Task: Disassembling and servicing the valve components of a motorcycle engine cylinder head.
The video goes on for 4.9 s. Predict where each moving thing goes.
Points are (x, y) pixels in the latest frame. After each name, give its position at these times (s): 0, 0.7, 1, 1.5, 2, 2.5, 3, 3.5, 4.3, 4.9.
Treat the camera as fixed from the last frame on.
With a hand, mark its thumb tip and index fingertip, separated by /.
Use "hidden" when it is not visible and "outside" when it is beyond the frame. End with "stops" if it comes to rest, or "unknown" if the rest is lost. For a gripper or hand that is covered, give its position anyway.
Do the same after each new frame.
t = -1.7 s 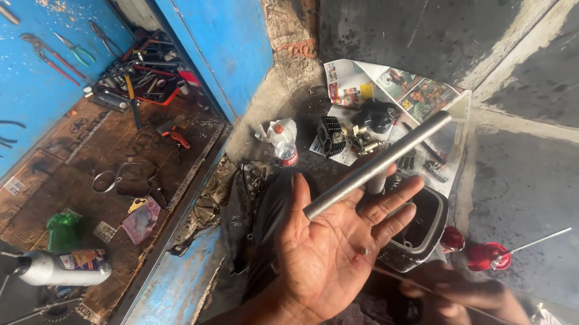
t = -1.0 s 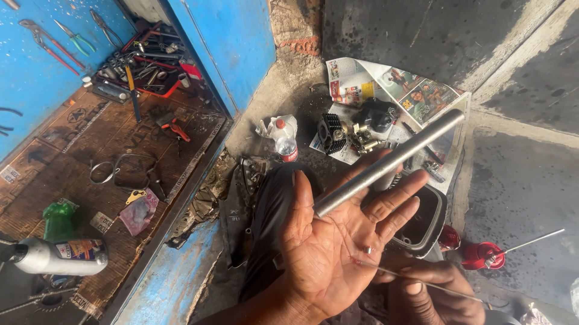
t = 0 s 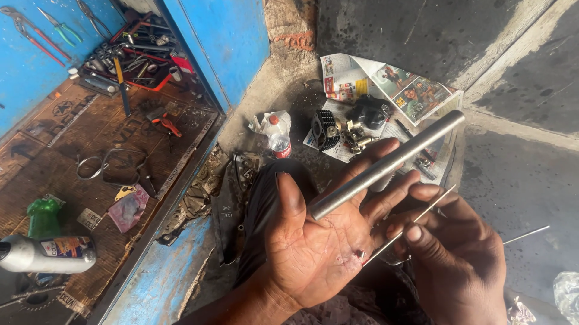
T-handle valve spring compressor: (387, 165) (392, 164) (387, 164) (386, 163) (381, 157) stops
thin metal rod: (410, 225) (409, 220) (412, 219) (421, 216) (416, 227) (415, 223) (414, 227) (422, 227) (433, 248) (434, 246)
left hand: (273, 172)/(387, 148) (277, 183)/(382, 156) (275, 186)/(377, 153) (275, 185)/(377, 153) (268, 179)/(373, 147) (266, 173)/(376, 146) (262, 174)/(385, 141) (265, 176)/(385, 139) (261, 174)/(376, 136) (264, 173)/(379, 139)
right hand: (410, 227)/(414, 194) (414, 219)/(419, 186) (415, 224)/(428, 190) (418, 225)/(437, 188) (414, 234)/(437, 199) (415, 228)/(441, 215) (414, 233)/(436, 214) (419, 231)/(442, 217) (431, 248)/(458, 246) (428, 246)/(460, 243)

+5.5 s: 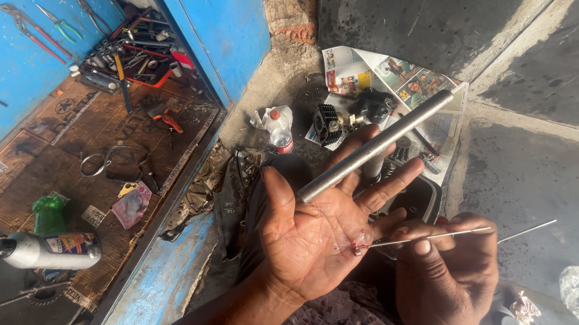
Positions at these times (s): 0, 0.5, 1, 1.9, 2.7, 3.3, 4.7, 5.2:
T-handle valve spring compressor: (375, 147) (379, 148) (377, 150) (380, 149) (378, 149) hidden (381, 142) (366, 155)
thin metal rod: (429, 237) (417, 239) (420, 234) (412, 234) (415, 238) (418, 237) (432, 227) (483, 229)
small greased valve keeper: (357, 251) (359, 251) (357, 251) (358, 250) (357, 250) hidden (383, 238) (422, 224)
right hand: (423, 244)/(445, 238) (420, 243)/(434, 237) (423, 240)/(440, 233) (418, 235)/(432, 218) (422, 243)/(437, 235) (423, 244)/(441, 235) (443, 230)/(453, 219) (486, 226)/(503, 221)

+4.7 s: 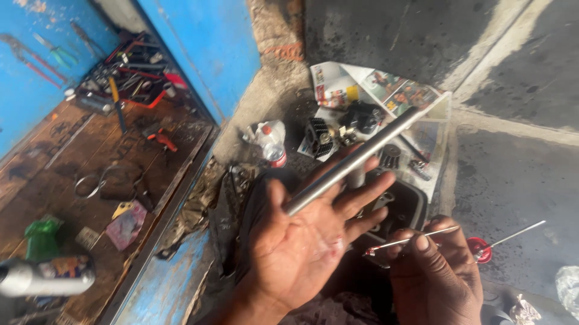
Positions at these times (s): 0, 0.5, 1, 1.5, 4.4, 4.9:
T-handle valve spring compressor: (353, 162) (344, 173) (350, 189) (354, 203) hidden (302, 206)
thin metal rod: (414, 238) (465, 238) (460, 245) (458, 229) (408, 247) (537, 269)
small greased valve keeper: (369, 252) (408, 236) (391, 236) (393, 221) hidden hidden
left hand: (265, 182)/(352, 149) (353, 200)/(358, 162) (377, 209)/(379, 170) (390, 213)/(371, 195) unknown
right hand: (424, 241)/(433, 229) (467, 234)/(483, 229) (454, 238)/(475, 246) (452, 228)/(474, 234) (392, 227)/(403, 222) (549, 274)/(558, 267)

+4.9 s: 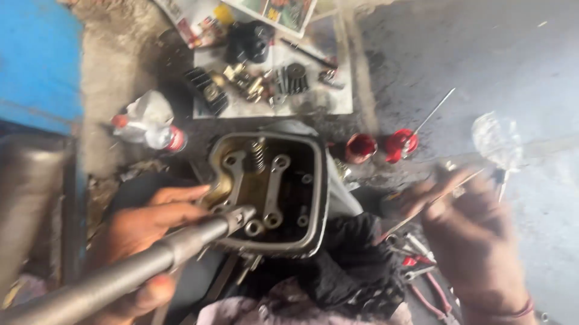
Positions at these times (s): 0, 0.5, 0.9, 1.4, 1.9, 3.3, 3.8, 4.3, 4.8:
T-handle valve spring compressor: (154, 259) (170, 241) (197, 243) (187, 246) (193, 242) (210, 230) (212, 230) (192, 233) (172, 245)
thin metal rod: (431, 204) (406, 224) (359, 226) (292, 228) (276, 225) (267, 214) (266, 211) (263, 213) (261, 216)
left hand: (179, 257)/(213, 206) (162, 265)/(210, 218) (221, 271)/(229, 222) (230, 265)/(231, 220) (233, 240)/(235, 203) (238, 288)/(238, 262) (227, 301)/(230, 273) (232, 317)/(237, 258) (210, 260)/(224, 204)
right hand: (441, 207)/(449, 193) (422, 224)/(428, 215) (385, 223)/(381, 207) (315, 245)/(307, 248) (298, 223)/(278, 224) (289, 230)/(299, 229) (284, 217)/(299, 217) (272, 226)/(287, 235) (276, 229)/(292, 241)

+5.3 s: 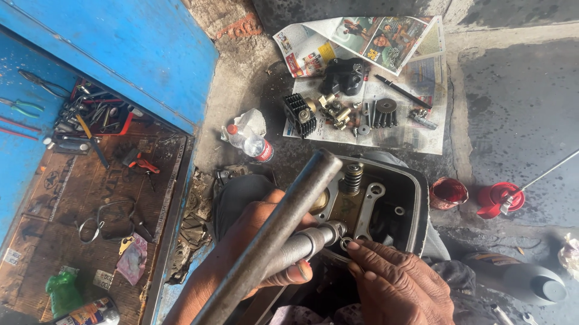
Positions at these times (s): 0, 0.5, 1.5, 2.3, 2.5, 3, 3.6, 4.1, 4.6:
T-handle valve spring compressor: (279, 253) (277, 253) (266, 262) (269, 262) (268, 261) (330, 254) (295, 285) (316, 292) (286, 274)
thin metal rod: (349, 247) (350, 243) (361, 257) (359, 257) (414, 268) (438, 273) (432, 270) (441, 261) (441, 263)
left hand: (315, 277)/(323, 227) (308, 274)/(317, 224) (311, 271)/(319, 208) (310, 292)/(314, 236) (327, 304)/(322, 197) (304, 281)/(310, 253) (281, 324)/(249, 265) outside/(280, 262) outside/(263, 250)
right hand: (354, 259)/(361, 267) (355, 256)/(379, 265) (366, 258)/(392, 270) (368, 266)/(395, 280) (418, 269)/(442, 264) (452, 264)/(441, 263) (440, 256)/(428, 248) (450, 247)/(439, 237) (441, 250)/(429, 246)

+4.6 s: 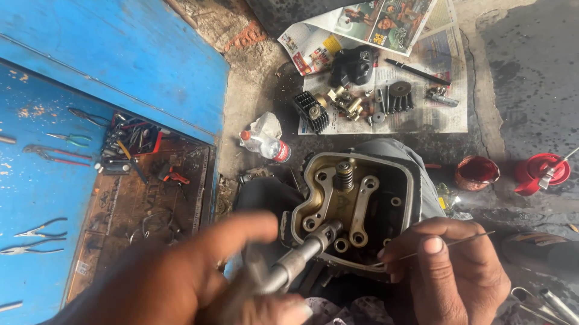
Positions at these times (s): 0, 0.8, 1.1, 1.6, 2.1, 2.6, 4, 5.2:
T-handle valve spring compressor: (282, 271) (269, 269) (274, 257) (259, 264) (235, 251) (217, 270) (226, 253) (223, 242)
motorcycle cylinder head: (355, 210) (355, 210) (355, 210) (346, 211) (349, 210) (342, 213) (333, 209) (328, 215)
left hand: (262, 324)/(261, 250) (175, 308)/(176, 265) (200, 286)/(206, 220) (220, 317)/(237, 289) outside/(190, 272) (143, 251)/(134, 154) (145, 268)/(156, 219) (223, 240)/(219, 240)
right hand: (432, 235)/(422, 232) (416, 235)/(407, 232) (427, 239)/(418, 232) (399, 241)/(390, 224) (363, 275)/(365, 249) (356, 276)/(360, 250) (354, 268)/(361, 245) (349, 270)/(353, 248)

